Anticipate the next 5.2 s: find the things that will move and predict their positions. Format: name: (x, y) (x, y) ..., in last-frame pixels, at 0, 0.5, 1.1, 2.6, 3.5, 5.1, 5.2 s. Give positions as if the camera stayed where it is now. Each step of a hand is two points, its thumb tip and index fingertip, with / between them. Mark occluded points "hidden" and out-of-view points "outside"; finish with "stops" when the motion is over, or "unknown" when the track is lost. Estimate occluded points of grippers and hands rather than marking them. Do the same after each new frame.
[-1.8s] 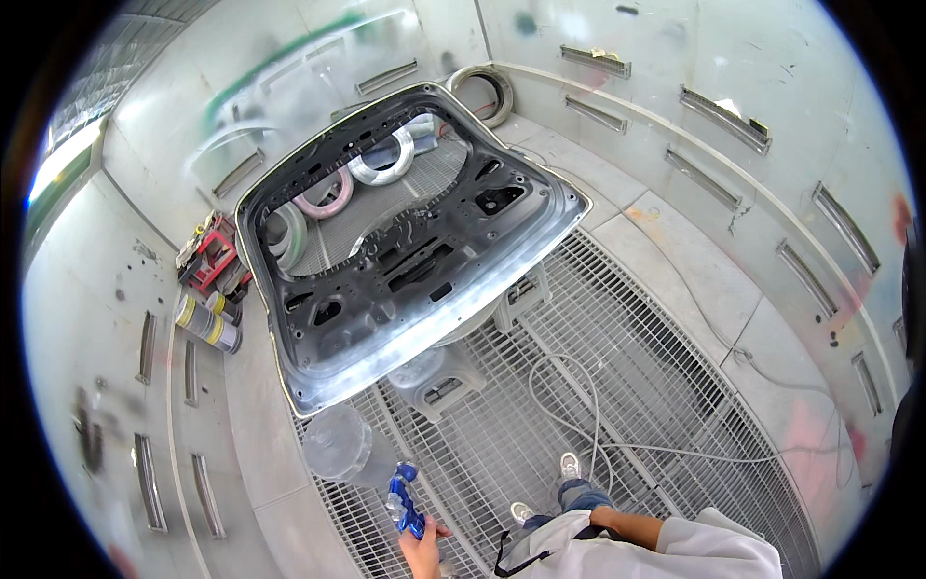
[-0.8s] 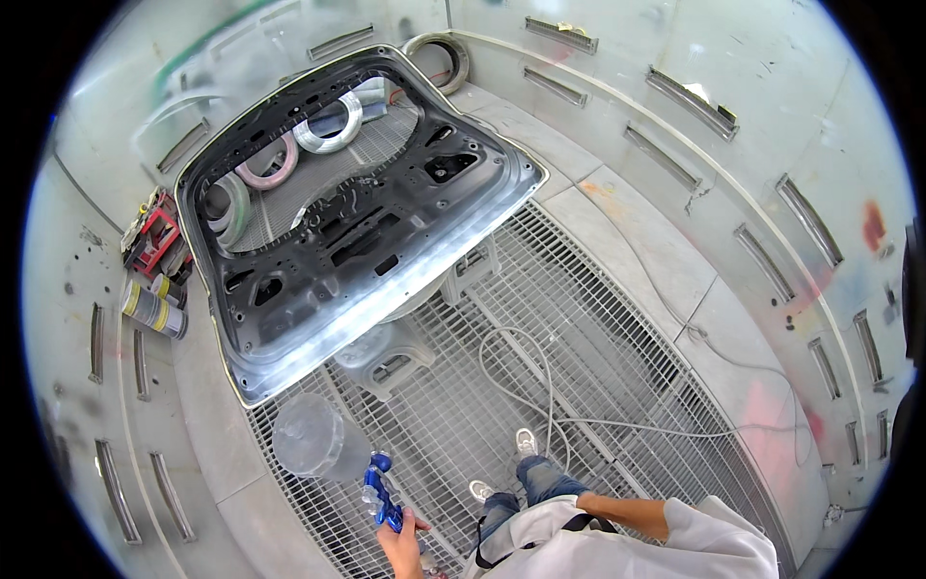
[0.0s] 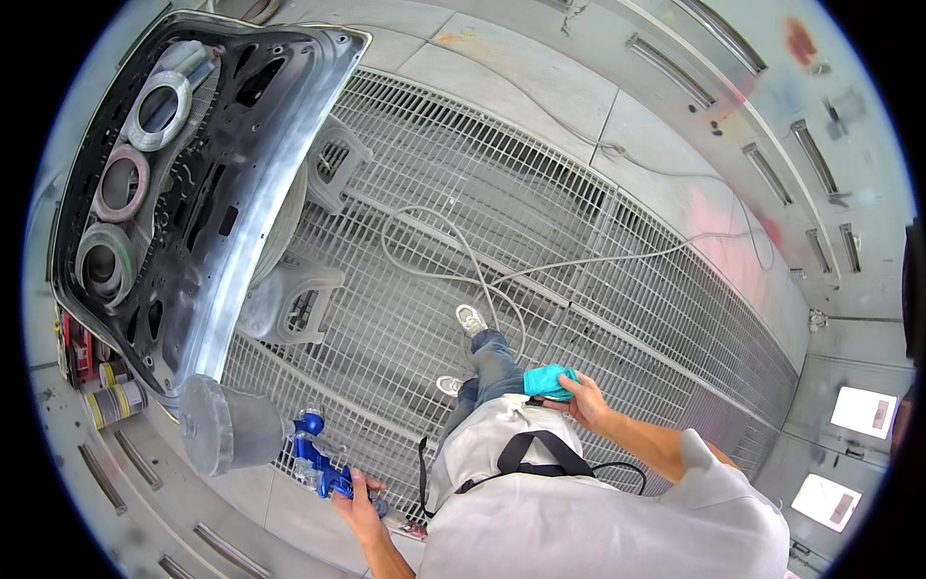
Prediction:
blue paint spray gun with gray cup: (304, 440) (301, 427) (255, 379) (247, 418) (375, 343) (333, 320) (333, 320)
teal and white face mask: (548, 382) (525, 334) (382, 393) (307, 570) (451, 338) (380, 312) (373, 312)
left hand: (352, 470)/(363, 477) (353, 457)/(357, 466) (345, 423)/(338, 425) (337, 472)/(346, 463) (384, 374)/(378, 376) (380, 323)/(374, 303) (366, 331)/(364, 317)
right hand: (561, 373)/(553, 372) (540, 320)/(527, 333) (378, 368)/(364, 399) outside (465, 313)/(460, 316) (390, 307)/(384, 310) (395, 309)/(388, 311)

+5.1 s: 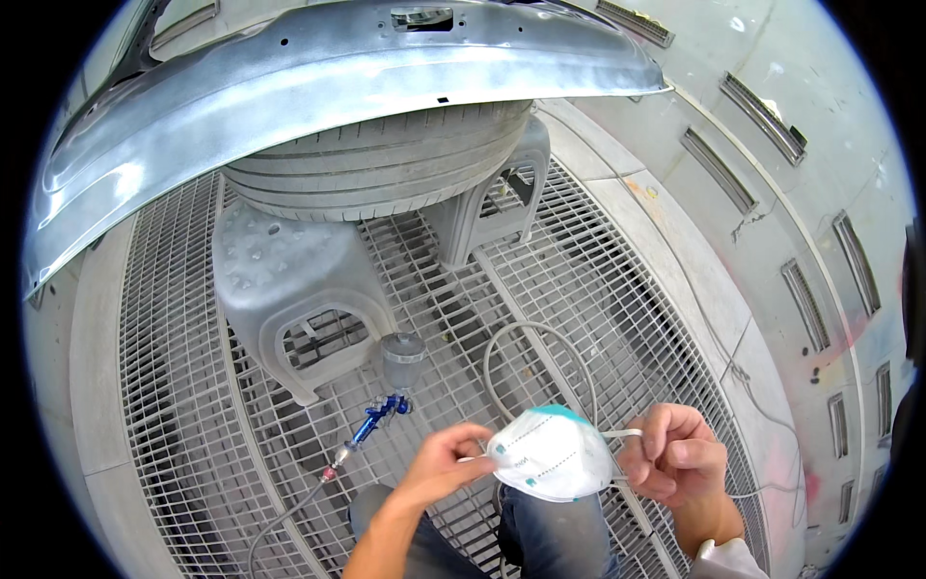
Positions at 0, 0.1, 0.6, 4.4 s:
teal and white face mask: (551, 455) (556, 450) (591, 507) hidden
left hand: (487, 470)/(491, 426) (467, 473)/(472, 441) (548, 496)/(561, 463) (216, 492)/(213, 473)
right hand: (679, 453)/(656, 456) (694, 462)/(671, 464) (738, 513)/(729, 528) (767, 472)/(775, 442)

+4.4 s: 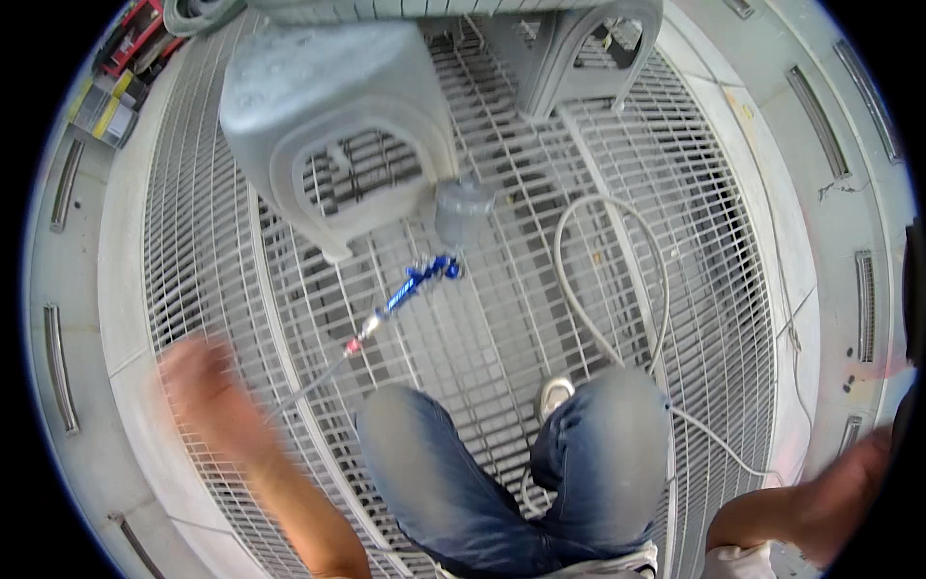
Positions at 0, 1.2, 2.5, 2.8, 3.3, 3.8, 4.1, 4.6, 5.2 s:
blue paint spray gun with gray cup: (438, 266) (891, 311) hidden hidden hidden hidden hidden hidden hidden
gray air hose: (664, 289) (728, 396) outside outside outside outside (636, 544) (830, 378) (781, 281)
left hand: (190, 379)/(188, 353) (735, 539)/(733, 482) unknown

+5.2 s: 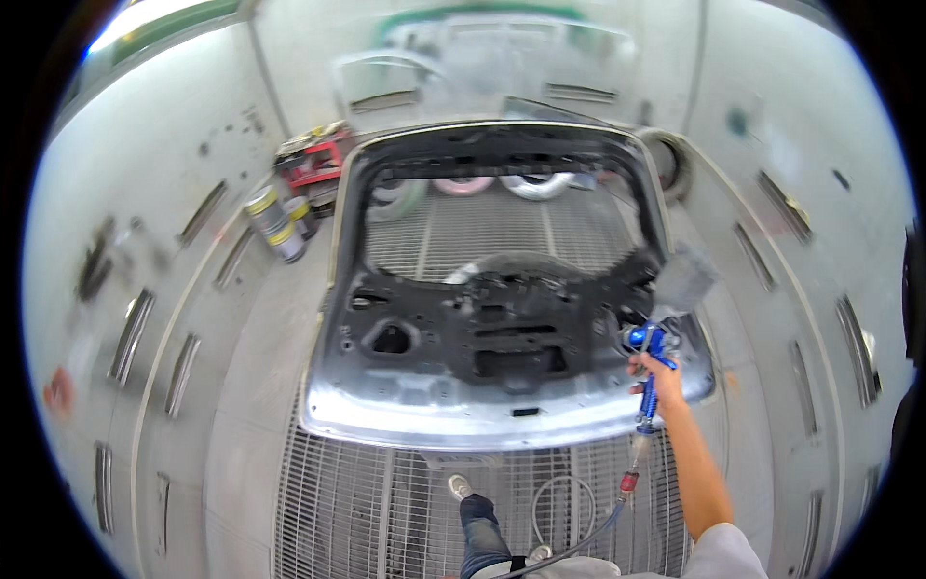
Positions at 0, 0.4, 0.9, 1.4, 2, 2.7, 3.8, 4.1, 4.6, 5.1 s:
blue paint spray gun with gray cup: (654, 336) (499, 233) (360, 306) (374, 227) (421, 173) (626, 160) (482, 105) (559, 108) (671, 137) (686, 187)
gray air hose: (579, 546) (545, 496) (573, 401) (480, 336) (454, 341) (563, 287) (539, 274) (580, 267) (609, 287) (571, 316)
left hand: outside (426, 559)/(419, 557) (444, 525)/(439, 528) (423, 442)/(427, 460) (413, 459)/(411, 470) (483, 394)/(478, 405) (438, 442)/(433, 444) (467, 404)/(458, 411) (499, 406)/(488, 409) (440, 424)/(434, 424)
right hand: (643, 356)/(638, 356) (497, 247)/(496, 252) (371, 309)/(375, 320) (379, 237)/(383, 238) (415, 184)/(417, 187) (616, 167)/(625, 164) (479, 104)/(479, 116) (555, 106)/(555, 118) (665, 134)/(661, 143) (682, 184)/(674, 190)

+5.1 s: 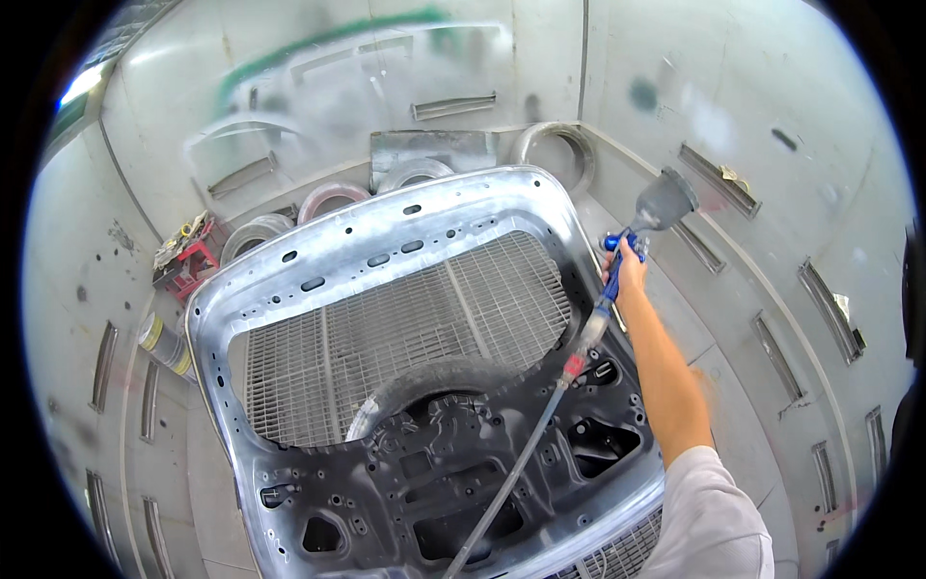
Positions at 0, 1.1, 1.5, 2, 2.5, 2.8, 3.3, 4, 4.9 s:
blue paint spray gun with gray cup: (631, 240) (605, 358) (675, 470) (710, 499) (763, 438) (777, 407) (740, 441) (733, 440) (696, 375)
gray air hose: (509, 485) (438, 527) outside outside outside (685, 569) (749, 504) (751, 479) (731, 413)
left hand: outside outside outside outside outside outside outside (771, 538)/(768, 536) (783, 427)/(785, 422)
right hand: (624, 238)/(613, 247) (582, 367)/(598, 363) (656, 473)/(665, 470) (699, 512)/(693, 502) (767, 453)/(752, 451) (781, 419)/(767, 421) (750, 444)/(741, 448) (744, 439)/(738, 443) (708, 374)/(702, 377)

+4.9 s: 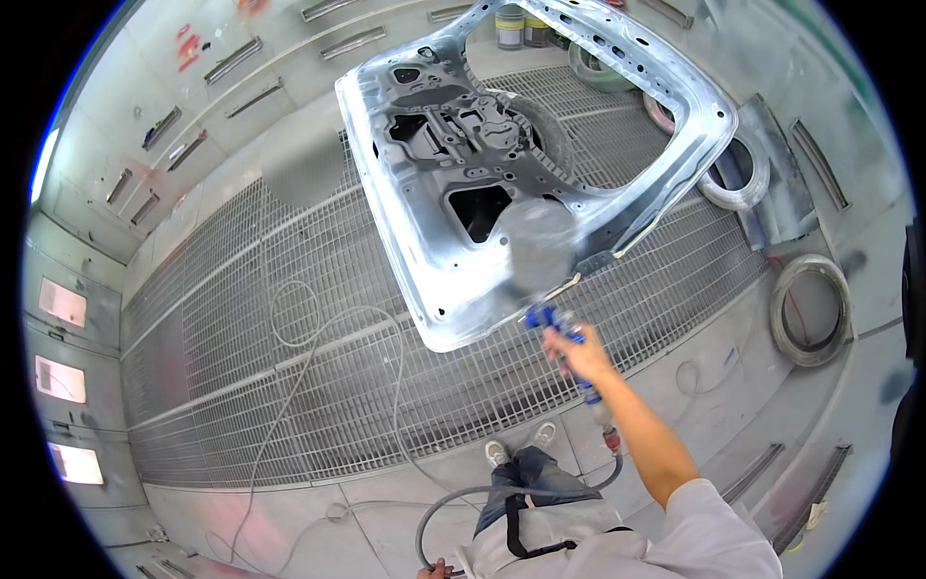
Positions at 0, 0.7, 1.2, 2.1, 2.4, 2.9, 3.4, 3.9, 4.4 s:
blue paint spray gun with gray cup: (547, 314) (563, 312) (719, 187) (599, 256) (566, 275) (584, 164) (525, 194) (416, 121) (379, 88)
gray air hose: (499, 489) (527, 482) (673, 386) (581, 436) (577, 453) (509, 438) (358, 421) (275, 304) (258, 223)
left hand: (440, 557)/(447, 565) (439, 541)/(447, 550) (600, 468)/(589, 473) (533, 507)/(522, 514) (521, 536)/(509, 545) (419, 540)/(417, 548) (257, 489)/(253, 494) (199, 374)/(197, 380) (182, 250)/(181, 257)
right hand: (546, 333)/(545, 337) (566, 328)/(565, 334) (724, 204)/(719, 193) (605, 277)/(599, 255) (582, 289)/(570, 288) (578, 175)/(573, 184) (522, 194)/(517, 202) (412, 121)/(409, 126) (373, 90)/(374, 96)

